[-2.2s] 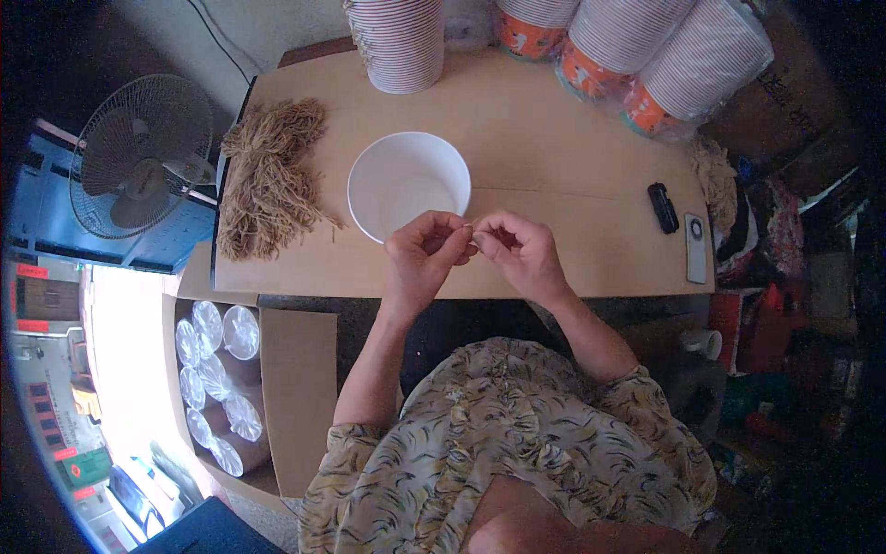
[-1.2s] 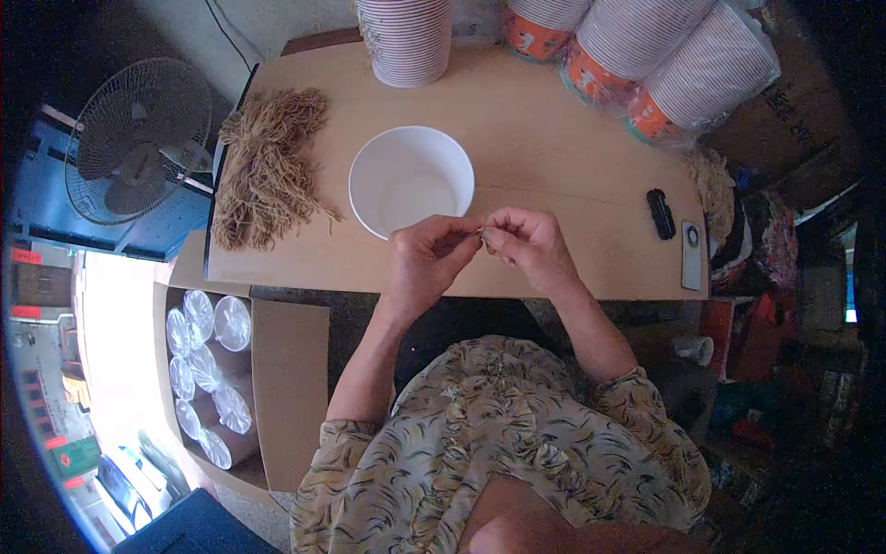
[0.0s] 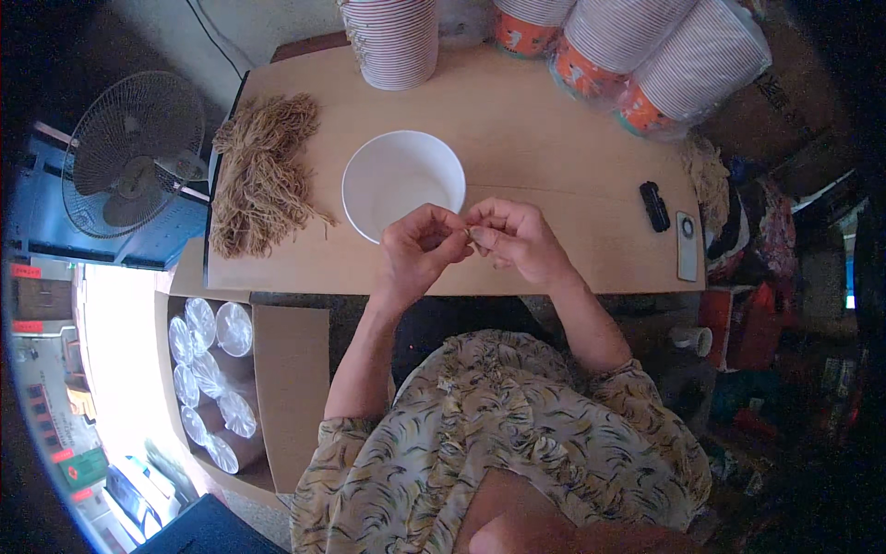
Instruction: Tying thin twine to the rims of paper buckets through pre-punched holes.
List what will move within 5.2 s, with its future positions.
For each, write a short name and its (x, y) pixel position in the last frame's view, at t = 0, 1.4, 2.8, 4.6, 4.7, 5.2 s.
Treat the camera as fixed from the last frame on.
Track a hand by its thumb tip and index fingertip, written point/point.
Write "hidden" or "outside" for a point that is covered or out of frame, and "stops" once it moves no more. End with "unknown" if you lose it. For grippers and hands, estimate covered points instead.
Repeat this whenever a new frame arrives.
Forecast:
orange paper bucket with white interior: (403, 187) (403, 187) (408, 210) (406, 182) (424, 189) (434, 185)
thin twine strand: (469, 235) (480, 230) (507, 258) (513, 247) (530, 213) (536, 213)
left hand: (461, 233)/(459, 228) (469, 245)/(468, 233) (517, 316)/(514, 282) (373, 240)/(374, 224) (410, 259)/(412, 243) (412, 241)/(412, 231)
right hand: (475, 230)/(471, 228) (485, 241)/(489, 237) (568, 284)/(535, 266) (530, 253)/(526, 247) (550, 224)/(543, 217) (564, 211)/(557, 206)

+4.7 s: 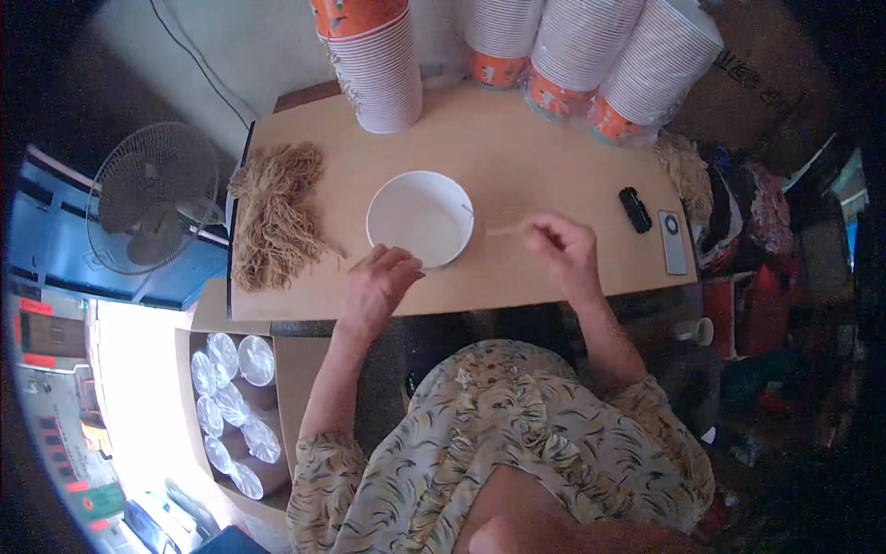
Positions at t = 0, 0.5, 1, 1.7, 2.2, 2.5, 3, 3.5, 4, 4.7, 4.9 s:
orange paper bucket with white interior: (421, 220) (429, 216) (431, 208) (438, 220) (442, 229) (451, 246) (444, 255) (457, 266) (458, 267) (462, 255) (460, 245)
thin twine strand: (509, 230) (503, 227) (560, 173) (578, 221) (508, 266) (497, 267) (478, 273) (465, 257) (459, 261) (465, 255) (466, 243)
left hand: (414, 280)/(414, 266) (414, 265)/(414, 256) (415, 250)/(418, 240) (423, 267)/(427, 255) (434, 281)/(438, 276) (442, 306)/(450, 297) (445, 323)/(456, 304) (458, 331)/(463, 315) (458, 329)/(459, 322) (462, 319)/(465, 307) (462, 304)/(465, 292)
right hand: (526, 238)/(521, 233) (524, 223)/(520, 220) (587, 172)/(577, 164) (601, 204)/(589, 200) (534, 281)/(534, 272) (538, 275)/(537, 270) (495, 299)/(499, 300) (490, 300)/(495, 296) (488, 302)/(494, 298) (484, 300)/(487, 297) (488, 291)/(487, 286)

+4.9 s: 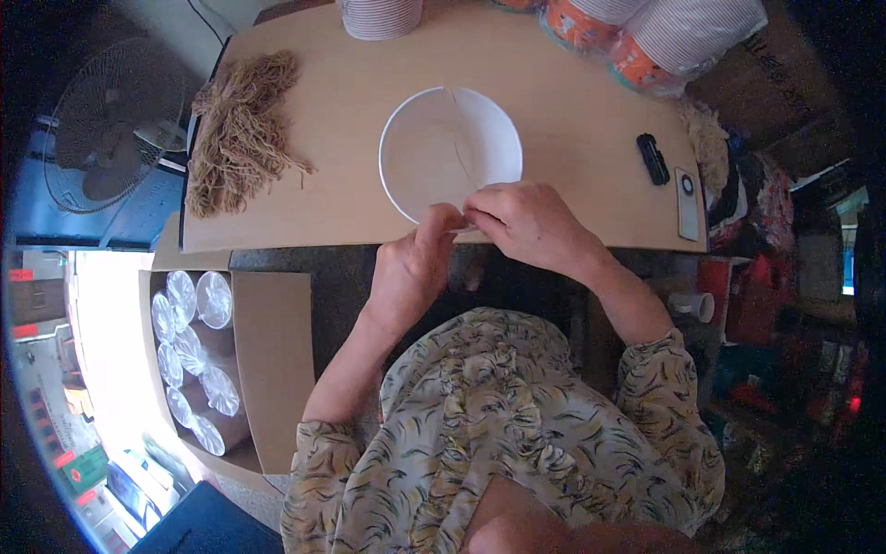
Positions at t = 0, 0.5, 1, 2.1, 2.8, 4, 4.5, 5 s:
orange paper bucket with white interior: (450, 158) (431, 145) (431, 143) (448, 147) (451, 152) (453, 148) (455, 143) (465, 144)
thin twine strand: (458, 155) (424, 148) (432, 152) (463, 214) (472, 194) (468, 176) (460, 174) (459, 180)
left hand: (447, 232)/(453, 215) (449, 210)/(446, 179) (446, 213)/(442, 201) (448, 176)/(451, 181) (470, 185)/(475, 194) (455, 191)/(461, 192) (452, 192)/(451, 178) (454, 192)/(450, 181)
right hand: (482, 218)/(480, 212) (461, 214)/(460, 215) (469, 220)/(470, 213) (475, 223)/(486, 216) (493, 171)/(488, 160) (473, 156)/(470, 161) (465, 164)/(464, 172) (461, 171)/(467, 181)

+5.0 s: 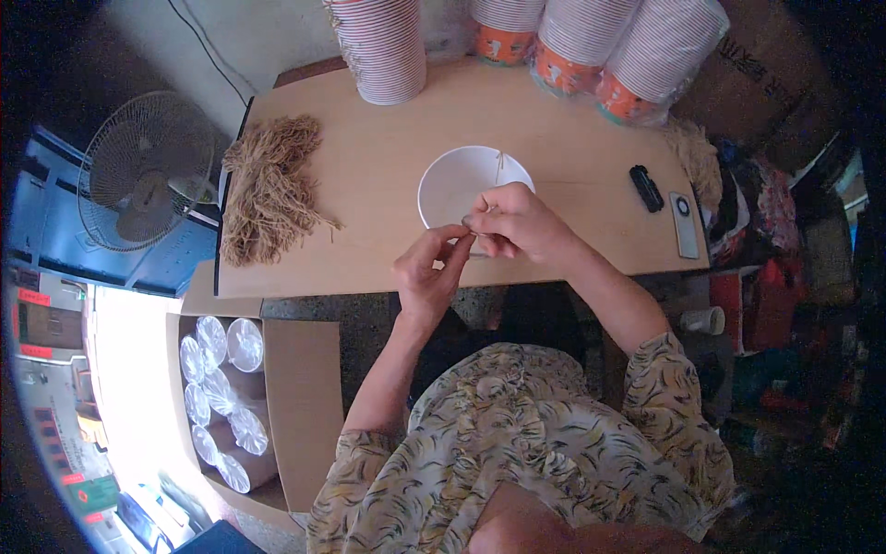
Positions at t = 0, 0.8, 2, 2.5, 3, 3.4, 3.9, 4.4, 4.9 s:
orange paper bucket with white interior: (473, 198) (479, 201) (488, 205) (487, 202) (490, 203) (491, 204) (493, 205) (495, 206) (503, 208)
right hand: (472, 222)/(477, 230) (473, 223)/(480, 231) (472, 209)/(475, 215) (478, 247)/(478, 231) (482, 242)/(484, 232) (486, 238)/(485, 235) (487, 228)/(487, 237) (488, 222)/(484, 225) (485, 234)/(486, 234)

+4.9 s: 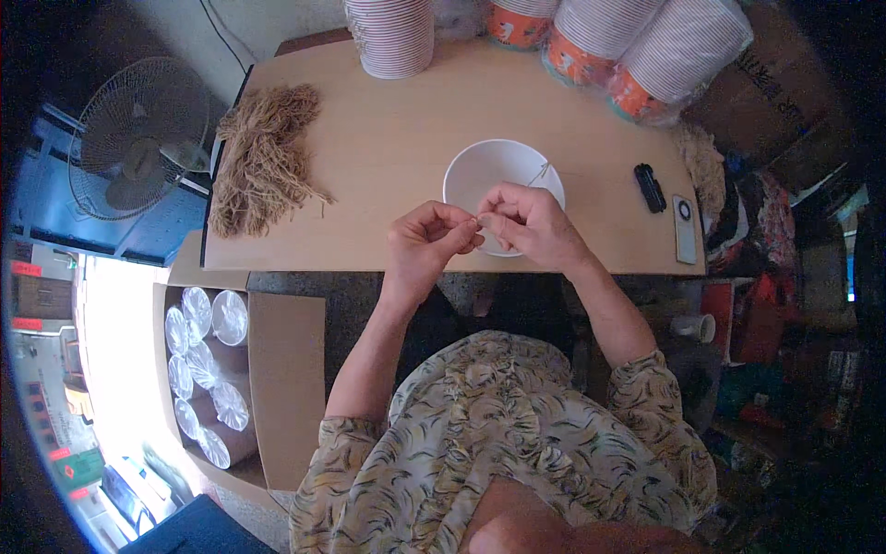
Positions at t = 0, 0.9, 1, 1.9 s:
right hand: (482, 219)/(483, 220) (486, 208)/(482, 214) (489, 204)/(485, 210) (506, 218)/(505, 211)

